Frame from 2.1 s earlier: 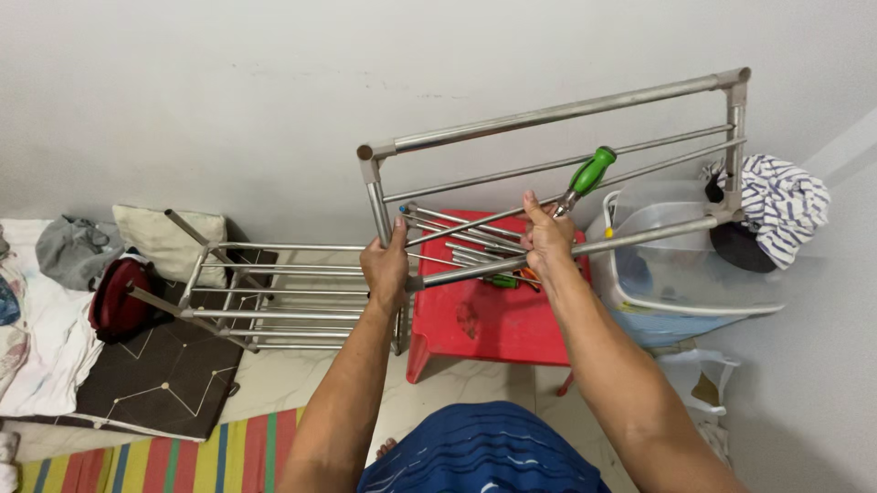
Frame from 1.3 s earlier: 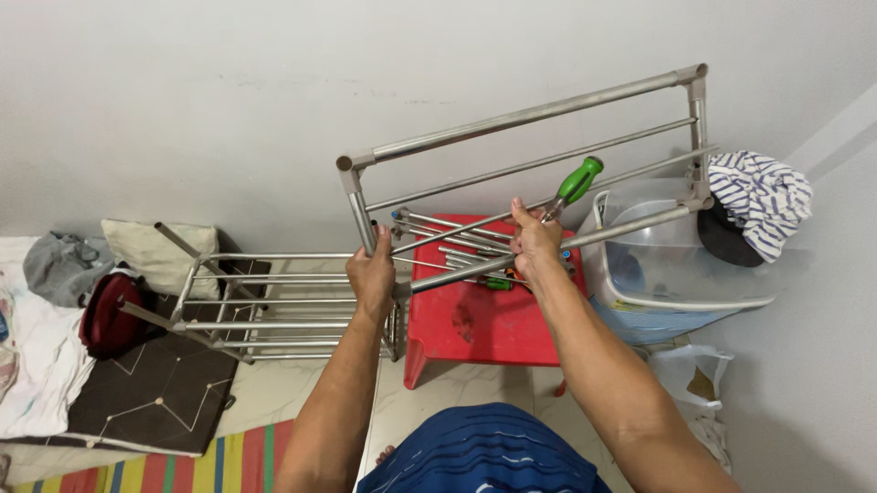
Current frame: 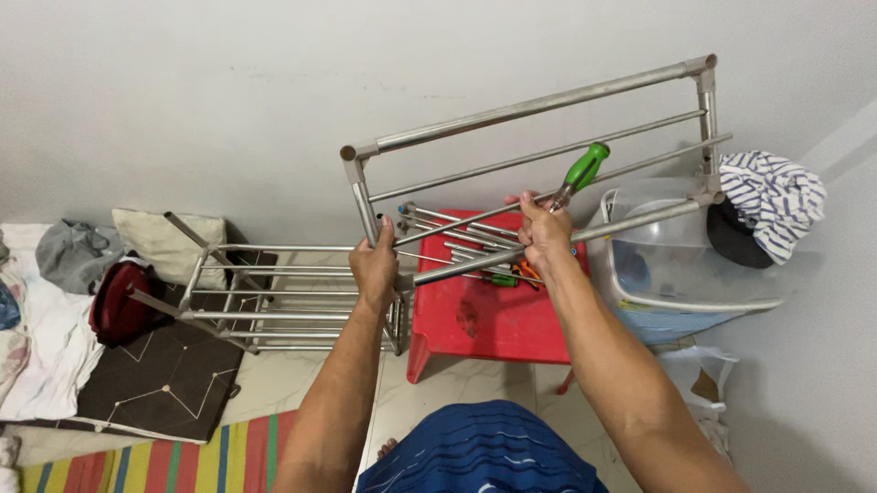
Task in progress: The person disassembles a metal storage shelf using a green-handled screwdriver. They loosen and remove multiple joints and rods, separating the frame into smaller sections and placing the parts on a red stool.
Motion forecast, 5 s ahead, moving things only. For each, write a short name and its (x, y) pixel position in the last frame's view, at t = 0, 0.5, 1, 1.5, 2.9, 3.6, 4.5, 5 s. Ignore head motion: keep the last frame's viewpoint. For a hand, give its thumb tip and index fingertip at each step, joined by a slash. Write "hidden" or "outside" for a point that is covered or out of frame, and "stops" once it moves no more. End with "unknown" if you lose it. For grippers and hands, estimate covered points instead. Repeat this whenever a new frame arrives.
rectangular metal shelf frame: (534, 156) (523, 152) (531, 156) (537, 156) (542, 157) (541, 159) (554, 150) (544, 139)
large green-handled screwdriver: (566, 190) (565, 191) (568, 195) (572, 195) (568, 199) (564, 194) (587, 210) (529, 203)
thin steel rod: (558, 192) (551, 184) (557, 191) (559, 194) (560, 199) (559, 200) (570, 202) (562, 174)
right hand: (520, 193)/(519, 200) (528, 196)/(526, 190) (529, 195)/(526, 200) (531, 191)/(533, 199) (532, 188)/(534, 201) (541, 192)/(530, 195) (577, 181)/(550, 196) (527, 184)/(503, 190)

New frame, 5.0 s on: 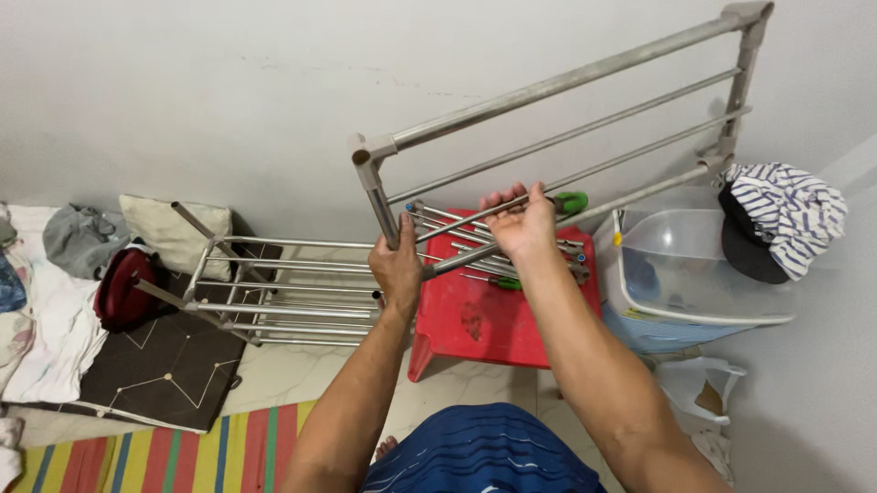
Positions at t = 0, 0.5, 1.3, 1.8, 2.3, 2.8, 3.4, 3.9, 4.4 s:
rectangular metal shelf frame: (562, 138) (574, 133) (582, 123) (554, 104) (582, 138) (556, 104) (508, 102) (492, 117) (516, 135)
large green-handled screwdriver: (543, 204) (567, 221) (570, 208) (586, 177) (592, 210) (593, 199) (581, 165) (519, 191) (508, 203)
thin steel rod: (578, 175) (609, 177) (612, 156) (592, 158) (608, 161) (628, 142) (556, 142) (536, 159) (544, 187)
left hand: (405, 217)/(414, 238) (415, 216)/(426, 238) (424, 222)/(423, 243) (426, 228)/(419, 238) (416, 227)/(415, 253) (410, 224)/(418, 244) (403, 231)/(394, 241) (398, 226)/(390, 236) (402, 225)/(392, 233)
right hand: (542, 184)/(517, 189) (570, 171)/(542, 202) (562, 157)/(540, 190) (541, 163)/(534, 168) (590, 155)/(565, 188) (572, 152)/(567, 188) (529, 192)/(543, 154) (511, 200)/(507, 190) (497, 175)/(482, 175)

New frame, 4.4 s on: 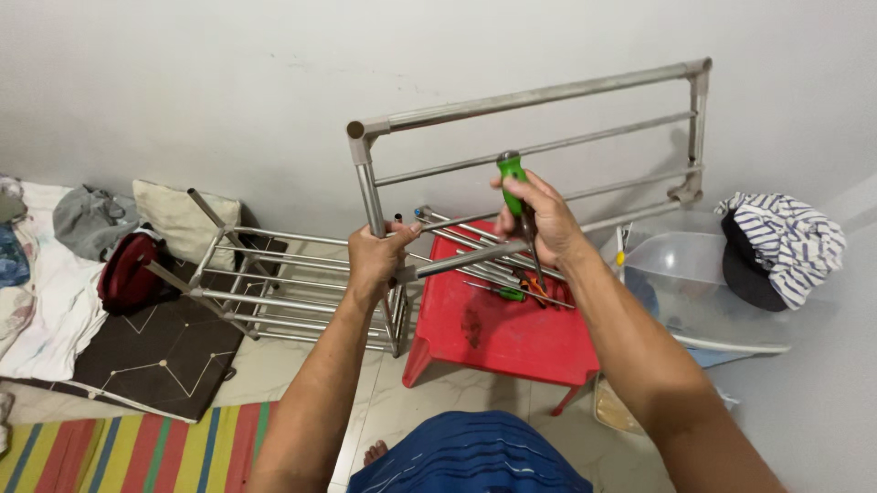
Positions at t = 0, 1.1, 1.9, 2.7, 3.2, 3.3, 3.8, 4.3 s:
rectangular metal shelf frame: (534, 149) (578, 170) (562, 172) (573, 154) (476, 133) (466, 146) (418, 167) (432, 176)
large green-handled screwdriver: (522, 212) (479, 220) (525, 213) (531, 212) (574, 201) (573, 202) (626, 201) (569, 300)
thin steel rod: (558, 200) (578, 232) (584, 207) (596, 203) (571, 202) (562, 210) (595, 203) (570, 265)
left hand: (418, 226)/(407, 233) (434, 228)/(422, 232) (426, 229)/(414, 233) (418, 219)/(412, 232) (351, 220)/(354, 238) (348, 224)/(351, 242) (323, 244)/(336, 264) (325, 265)/(337, 285)
right hand: (514, 184)/(499, 184) (470, 246)/(466, 234) (473, 232)/(463, 222) (473, 219)/(469, 214) (519, 204)/(526, 192) (512, 202)/(527, 192) (602, 186)/(610, 188) (596, 259)/(591, 263)

